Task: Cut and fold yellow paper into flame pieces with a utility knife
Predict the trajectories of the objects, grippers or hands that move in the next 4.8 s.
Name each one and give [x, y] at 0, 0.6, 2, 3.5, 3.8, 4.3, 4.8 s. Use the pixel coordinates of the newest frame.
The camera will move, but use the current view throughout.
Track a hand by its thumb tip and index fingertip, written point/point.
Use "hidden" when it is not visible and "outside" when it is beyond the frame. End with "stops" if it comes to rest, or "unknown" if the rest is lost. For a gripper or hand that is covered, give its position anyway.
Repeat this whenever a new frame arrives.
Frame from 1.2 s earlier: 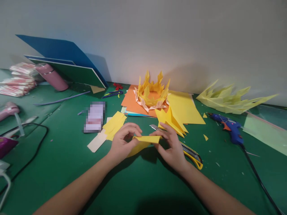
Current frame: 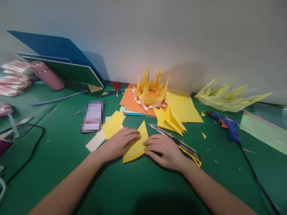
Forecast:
yellow paper sheet folded into a triangle: [137, 145] [140, 138] [140, 136] stops
left hand: [135, 140]/[141, 140] [138, 141]/[140, 132] [134, 140]/[141, 142] [132, 142]/[140, 142] [132, 141]/[139, 143] [134, 142]/[141, 142] [133, 146]/[140, 143]
right hand: [146, 152]/[145, 154] [143, 140]/[142, 144] [149, 143]/[140, 143] [137, 155]/[130, 150] [133, 157]/[124, 151] [143, 155]/[135, 148] [142, 156]/[136, 150]

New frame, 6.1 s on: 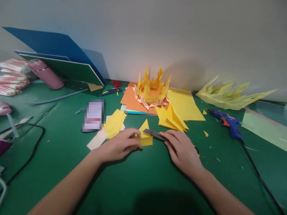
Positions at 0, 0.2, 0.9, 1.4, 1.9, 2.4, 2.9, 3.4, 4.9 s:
yellow and black utility knife: [169, 140] [176, 143] [175, 143] [179, 146] [175, 144] [174, 146] [167, 149] [166, 150] [173, 142]
left hand: [136, 145]/[141, 150] [136, 145]/[144, 146] [136, 139]/[145, 142] [135, 139]/[144, 142] [138, 140]/[144, 142] [138, 140]/[143, 141] [136, 139]/[143, 142] [133, 137]/[143, 142] [140, 148]/[147, 137]
right hand: [168, 141]/[160, 134] [164, 144]/[155, 140] [165, 143]/[154, 142] [168, 146]/[157, 144] [164, 144]/[154, 142] [162, 146]/[153, 143] [157, 149]/[148, 146] [154, 150]/[147, 148] [164, 137]/[156, 131]

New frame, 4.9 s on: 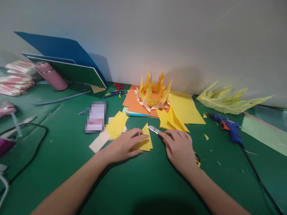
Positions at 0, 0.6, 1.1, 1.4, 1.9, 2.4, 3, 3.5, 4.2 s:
yellow paper sheet folded into a triangle: [145, 139] [144, 147] [159, 134] [158, 135] [158, 136] [157, 136] [157, 137] [156, 137] [160, 140]
yellow and black utility knife: [175, 144] [181, 147] stops
pile of yellow and cream paper strips: [115, 126] [115, 126] [116, 125] [117, 125] [116, 127] [115, 126] [112, 123] [112, 122] [111, 121]
left hand: [142, 150]/[148, 139] [140, 142]/[144, 134] [118, 123]/[119, 120] [126, 127]/[122, 119] [125, 133]/[119, 122] [118, 134]/[114, 128] [120, 117]/[120, 111] [122, 116]/[121, 110] [134, 147]/[131, 130]
right hand: [166, 139]/[158, 133] [155, 149]/[151, 133] [164, 142]/[172, 133] [164, 143]/[170, 134] [164, 143]/[167, 135] [164, 143]/[166, 135] [164, 143]/[166, 137] [165, 143]/[165, 137] [173, 146]/[171, 139]

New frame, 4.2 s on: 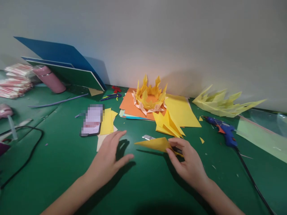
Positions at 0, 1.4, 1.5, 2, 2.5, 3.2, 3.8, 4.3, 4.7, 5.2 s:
yellow paper sheet folded into a triangle: [155, 145] [132, 137] [131, 136] [146, 139] [145, 142] [144, 140] [142, 139] [144, 138] [138, 141] [137, 137]
left hand: [129, 151]/[127, 134] [134, 144]/[130, 136] [135, 144]/[130, 136] [142, 148]/[140, 139] [149, 152]/[143, 136] [145, 149]/[140, 136] [143, 147]/[138, 135] [140, 143]/[135, 128] [143, 142]/[143, 138] [135, 136]/[137, 128]
right hand: [168, 150]/[166, 143] [162, 139]/[162, 125] [161, 140]/[160, 127] [144, 151]/[148, 123] [152, 145]/[148, 123] [149, 150]/[147, 130] [149, 152]/[150, 140] [150, 142]/[143, 146] [153, 144]/[141, 145] [149, 147]/[137, 141]

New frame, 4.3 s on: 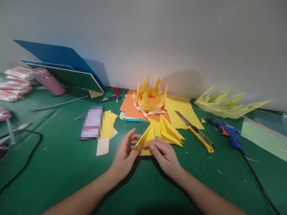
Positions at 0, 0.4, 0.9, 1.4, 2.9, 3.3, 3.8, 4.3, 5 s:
yellow paper sheet folded into a triangle: [145, 142] [140, 144] [138, 140] [140, 140] [146, 146] [147, 149] [147, 149] [147, 149] [142, 143]
left hand: [141, 147]/[136, 130] [145, 146]/[144, 141] [136, 139]/[138, 131] [136, 141]/[138, 130] [144, 150]/[135, 140] [143, 148]/[135, 145] [143, 148]/[135, 147] [143, 146]/[135, 148] [136, 138]/[129, 143]
right hand: [152, 145]/[144, 149] [154, 148]/[143, 148] [151, 151]/[138, 144] [148, 146]/[146, 150] [145, 148]/[142, 143] [143, 152]/[139, 148] [143, 151]/[141, 148] [144, 150]/[142, 147] [141, 152]/[149, 161]

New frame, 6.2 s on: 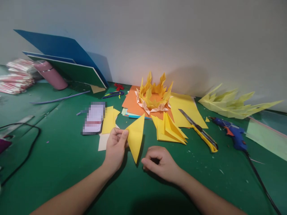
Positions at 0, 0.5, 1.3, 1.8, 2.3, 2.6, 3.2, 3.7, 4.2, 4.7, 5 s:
yellow paper sheet folded into a triangle: [135, 136] [144, 147] [144, 148] [144, 145] [144, 146] [143, 149] [146, 143] [147, 137] [148, 146] [149, 149] [152, 150]
left hand: [130, 129]/[124, 135] [138, 138]/[132, 141] [139, 137]/[132, 140] [151, 149]/[140, 138] [150, 152]/[144, 139] [149, 155]/[147, 143] [149, 146]/[150, 149] [139, 136]/[149, 138] [139, 138]/[145, 136] [136, 139]/[140, 138] [139, 137]/[138, 137]
right hand: [139, 160]/[144, 173] [142, 150]/[150, 166] [144, 147]/[148, 163] [145, 146]/[149, 164] [155, 138]/[158, 152] [167, 130]/[162, 133] [159, 137]/[161, 132] [164, 134]/[157, 135] [157, 141]/[156, 132] [156, 143]/[153, 137] [163, 142]/[159, 143]

